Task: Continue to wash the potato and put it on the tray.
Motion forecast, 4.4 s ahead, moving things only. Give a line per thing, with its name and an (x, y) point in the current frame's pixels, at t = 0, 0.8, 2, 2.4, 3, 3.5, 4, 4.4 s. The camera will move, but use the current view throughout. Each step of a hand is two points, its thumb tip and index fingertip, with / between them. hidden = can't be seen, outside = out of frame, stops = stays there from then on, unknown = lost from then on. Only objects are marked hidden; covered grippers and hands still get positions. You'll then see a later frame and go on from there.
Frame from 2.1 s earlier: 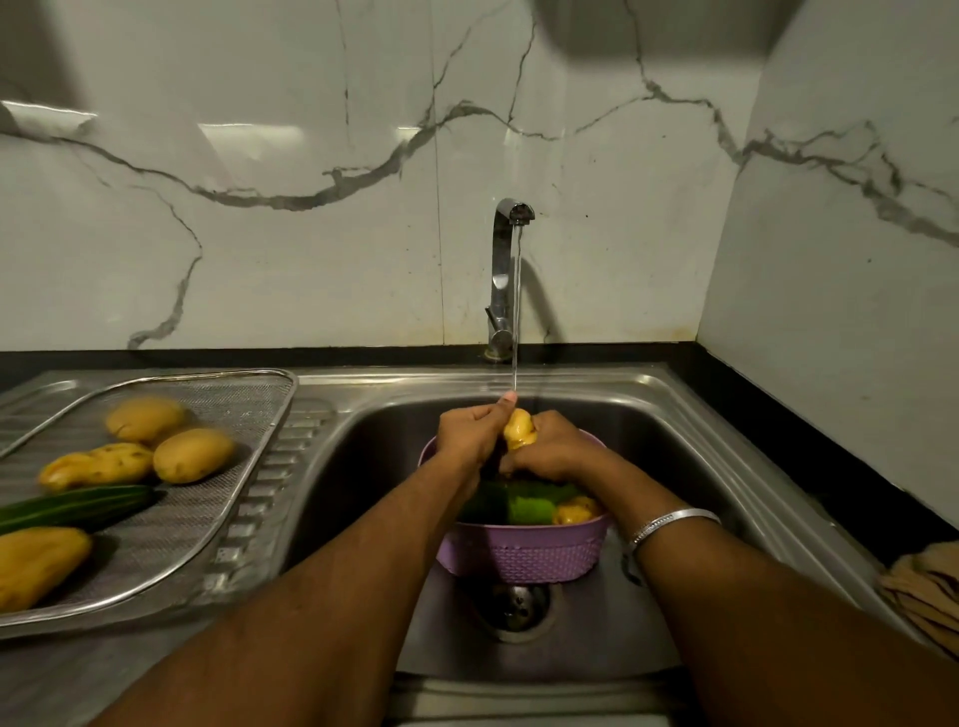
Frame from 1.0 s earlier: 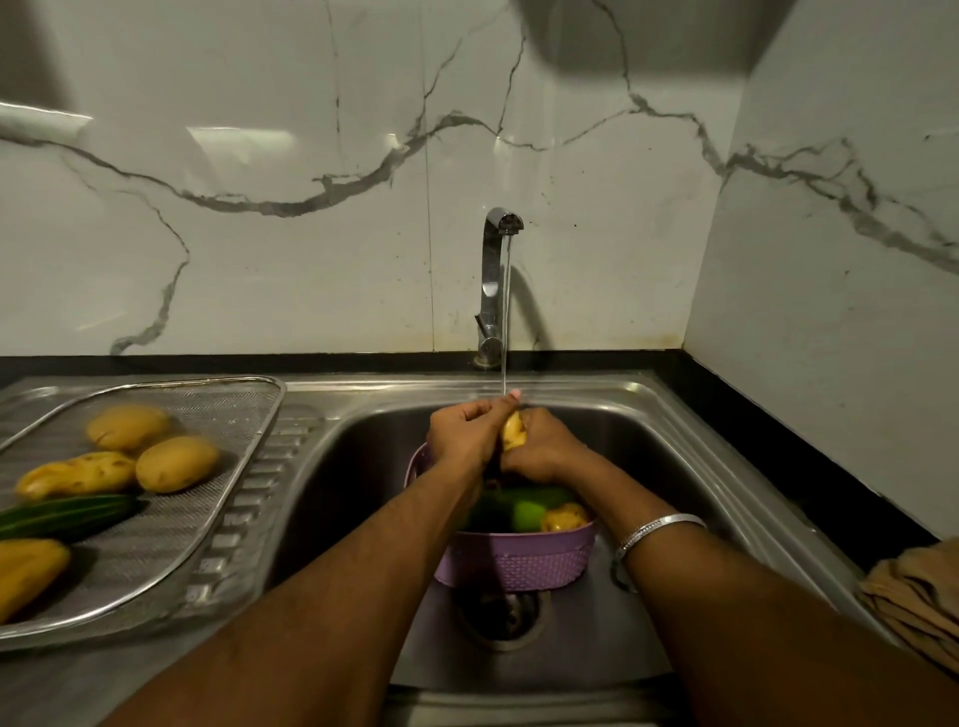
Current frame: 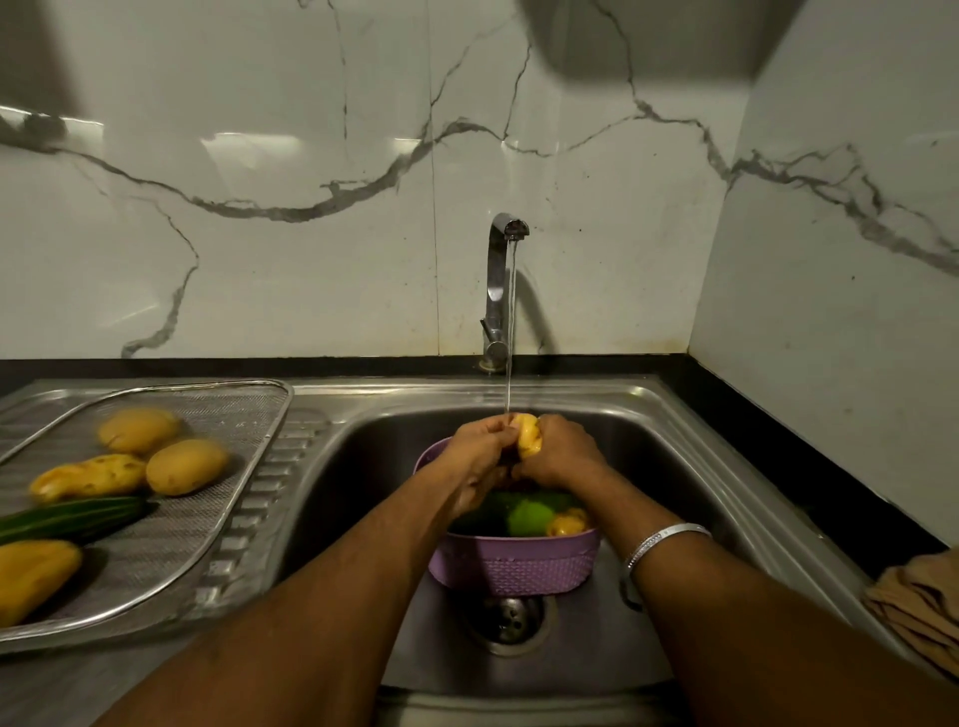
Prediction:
yellow potato: (526, 435) (524, 452) (510, 439) (496, 429) (515, 442) (514, 428) stops
left hand: (517, 425)/(533, 420) (507, 420)/(532, 440) (504, 424)/(532, 435) (487, 414)/(514, 428) (501, 418)/(531, 437) (499, 409)/(519, 408) (490, 409)/(505, 417) (479, 377)/(550, 420)
right hand: (504, 483)/(523, 448) (527, 410)/(514, 428) (523, 420)/(520, 412) (512, 420)/(495, 437) (517, 404)/(510, 430) (517, 402)/(512, 423) (497, 403)/(503, 423) (499, 406)/(500, 419)

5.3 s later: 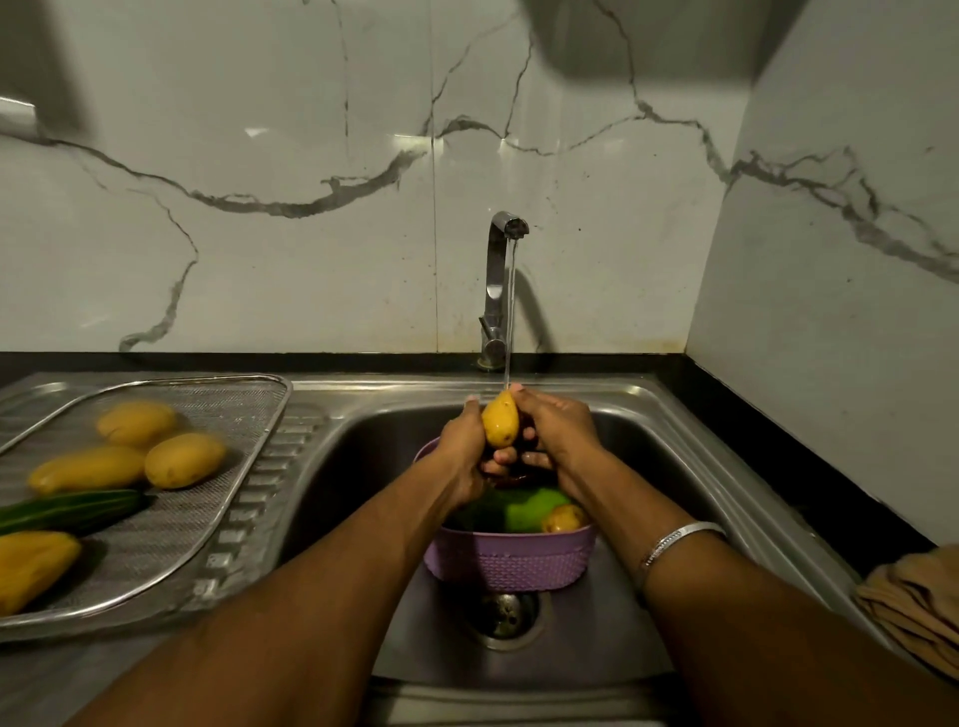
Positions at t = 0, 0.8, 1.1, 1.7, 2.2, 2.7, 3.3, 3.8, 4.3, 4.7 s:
left hand: (474, 396)/(512, 428) (503, 405)/(503, 404) (504, 416)/(499, 416) (476, 406)/(498, 429) (476, 416)/(498, 434) (467, 426)/(488, 441) (450, 404)/(479, 431) (452, 410)/(486, 435) (455, 390)/(494, 433) (491, 393)/(514, 412)
right hand: (511, 386)/(506, 398) (519, 395)/(511, 405) (520, 406)/(512, 405) (515, 400)/(505, 405) (511, 410)/(500, 410) (504, 408)/(496, 406) (495, 403)/(493, 403) (501, 388)/(497, 395) (511, 388)/(506, 396) (522, 383)/(515, 398)

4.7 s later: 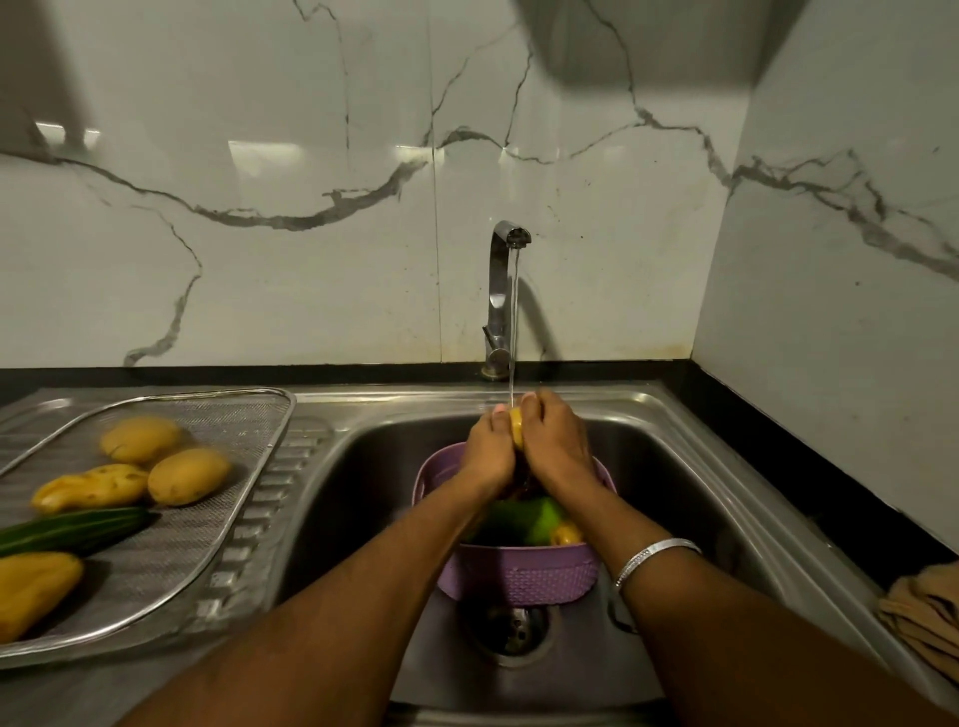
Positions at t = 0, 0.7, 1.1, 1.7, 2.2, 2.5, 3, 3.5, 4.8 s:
yellow potato: (517, 427) (531, 437) (499, 454) (516, 448) (531, 452) (499, 449) (524, 443) (512, 426) (520, 413)
left hand: (496, 403)/(519, 422) (529, 425)/(527, 436) (481, 420)/(503, 463) (498, 427)/(507, 458) (528, 415)/(526, 426) (492, 425)/(506, 453) (514, 401)/(511, 423) (496, 404)/(524, 446) (495, 387)/(503, 436)
right hand: (527, 392)/(520, 408) (543, 410)/(515, 453) (498, 420)/(504, 449) (531, 401)/(531, 435) (534, 418)/(515, 459) (506, 410)/(509, 443) (518, 406)/(508, 440) (524, 391)/(519, 414) (548, 372)/(543, 402)

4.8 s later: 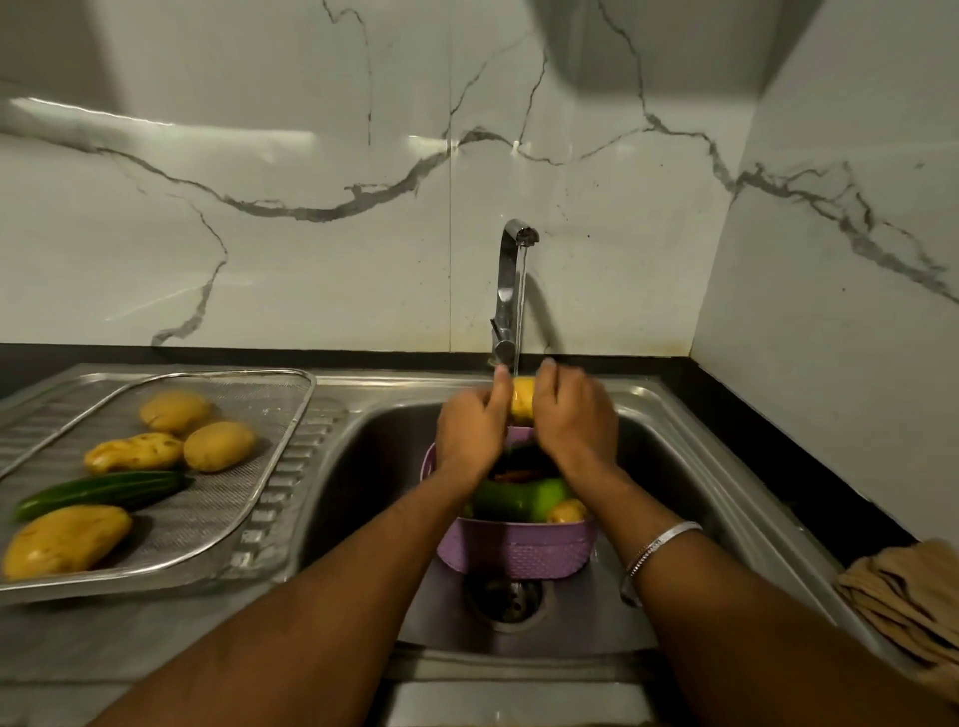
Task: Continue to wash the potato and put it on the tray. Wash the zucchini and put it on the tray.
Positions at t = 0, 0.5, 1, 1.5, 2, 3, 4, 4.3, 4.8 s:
yellow potato: (523, 399) (531, 444) (532, 438) (199, 358) (113, 411) stops
large light green zucchini: (518, 499) (518, 499) (518, 499) (518, 499) (518, 499) (506, 499) (522, 416) (524, 416) (535, 412)
left hand: (500, 374)/(506, 420) (527, 420)/(531, 404) (540, 462)/(527, 416) (230, 341)/(204, 324) (151, 385)/(121, 376) (469, 492)/(470, 466) (535, 318)/(547, 344) (535, 316)/(545, 332) (528, 307)/(545, 333)
right hand: (550, 362)/(544, 390) (541, 401)/(544, 426) (553, 404)/(543, 437) (533, 436)/(526, 451) (532, 440)/(526, 455) (534, 436)/(532, 452) (502, 451)/(503, 438) (503, 448)/(504, 430) (510, 440)/(525, 418)

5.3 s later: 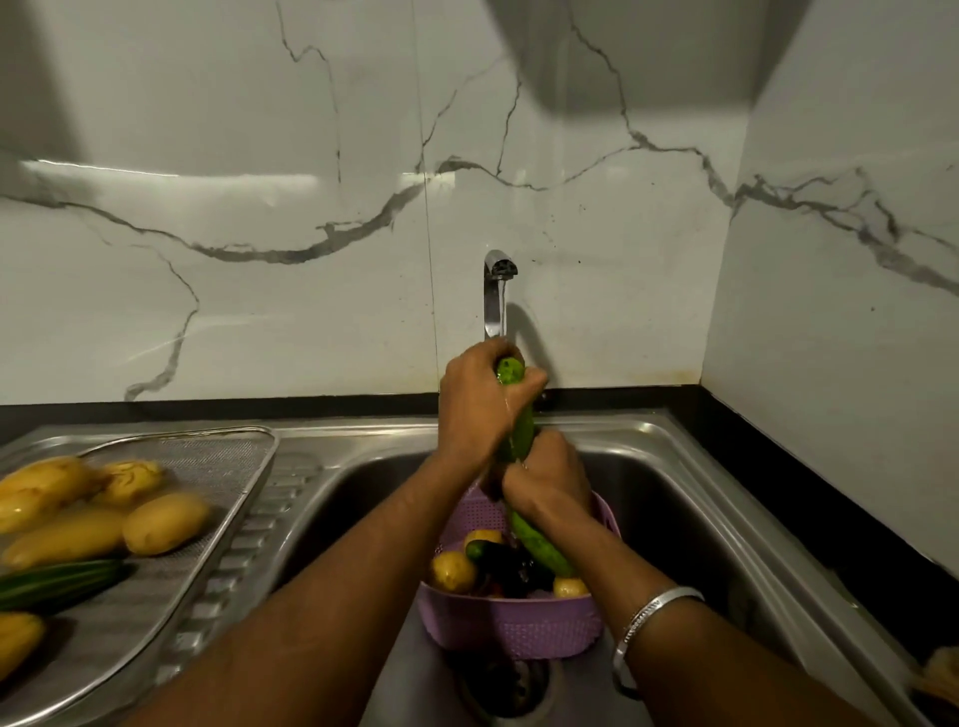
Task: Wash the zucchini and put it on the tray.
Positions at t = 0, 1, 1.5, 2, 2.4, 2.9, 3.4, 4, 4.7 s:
large light green zucchini: (520, 468) (523, 474) (529, 477) (513, 477) (526, 476) (502, 482) (528, 468) (516, 479) (509, 485)
left hand: (541, 366)/(527, 363) (562, 397)/(549, 384) (549, 412)/(507, 369) (549, 389)/(551, 367) (549, 413)/(503, 371) (520, 402)/(529, 384) (548, 402)/(515, 353) (540, 381)/(520, 375) (530, 409)/(535, 381)
right hand: (483, 481)/(504, 464) (489, 506)/(508, 467) (492, 467)/(507, 460) (475, 517)/(475, 488) (496, 445)/(503, 453) (470, 528)/(475, 494) (494, 452)/(511, 445) (484, 493)/(494, 470) (479, 519)/(486, 491)

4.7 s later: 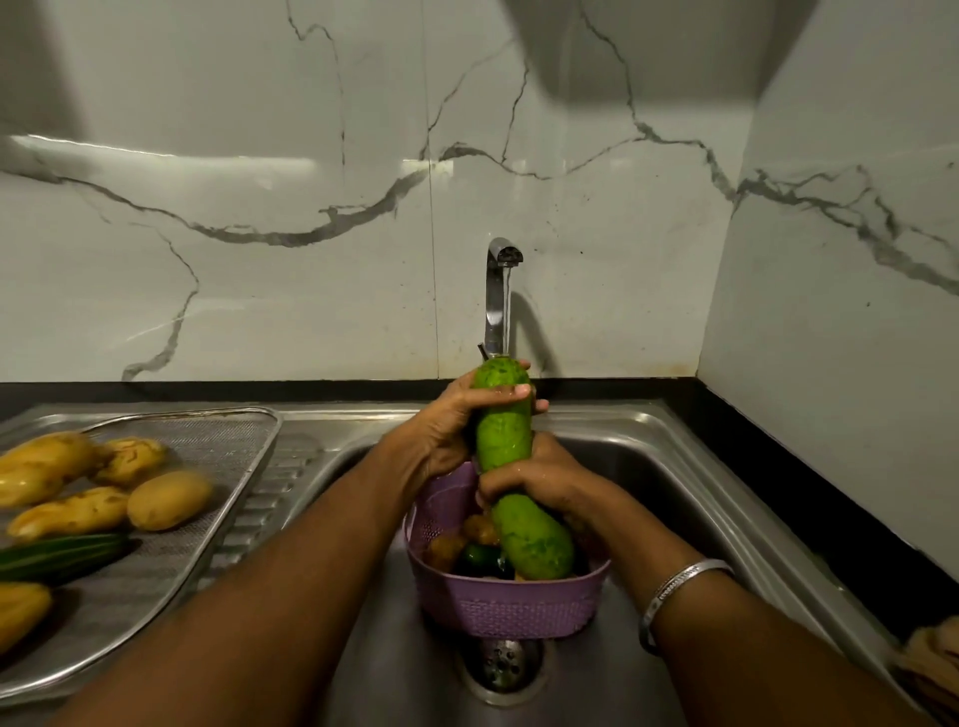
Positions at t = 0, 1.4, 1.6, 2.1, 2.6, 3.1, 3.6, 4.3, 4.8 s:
large light green zucchini: (509, 469) (535, 466) (521, 461) (515, 439) (496, 446) (495, 438) (502, 450) (492, 440) (488, 440)
left hand: (532, 396)/(536, 369) (549, 394)/(512, 348) (498, 414)/(473, 392) (514, 430)/(509, 407) (504, 436)/(478, 412) (506, 419)/(468, 404) (511, 442)/(477, 382) (519, 441)/(462, 378) (513, 430)/(457, 375)
right hand: (479, 502)/(485, 476) (499, 461)/(510, 452) (486, 460)/(496, 436) (538, 344)/(505, 362) (515, 361)/(494, 385) (521, 397)/(493, 427) (522, 365)/(488, 393) (528, 401)/(491, 428) (521, 413)/(485, 437)

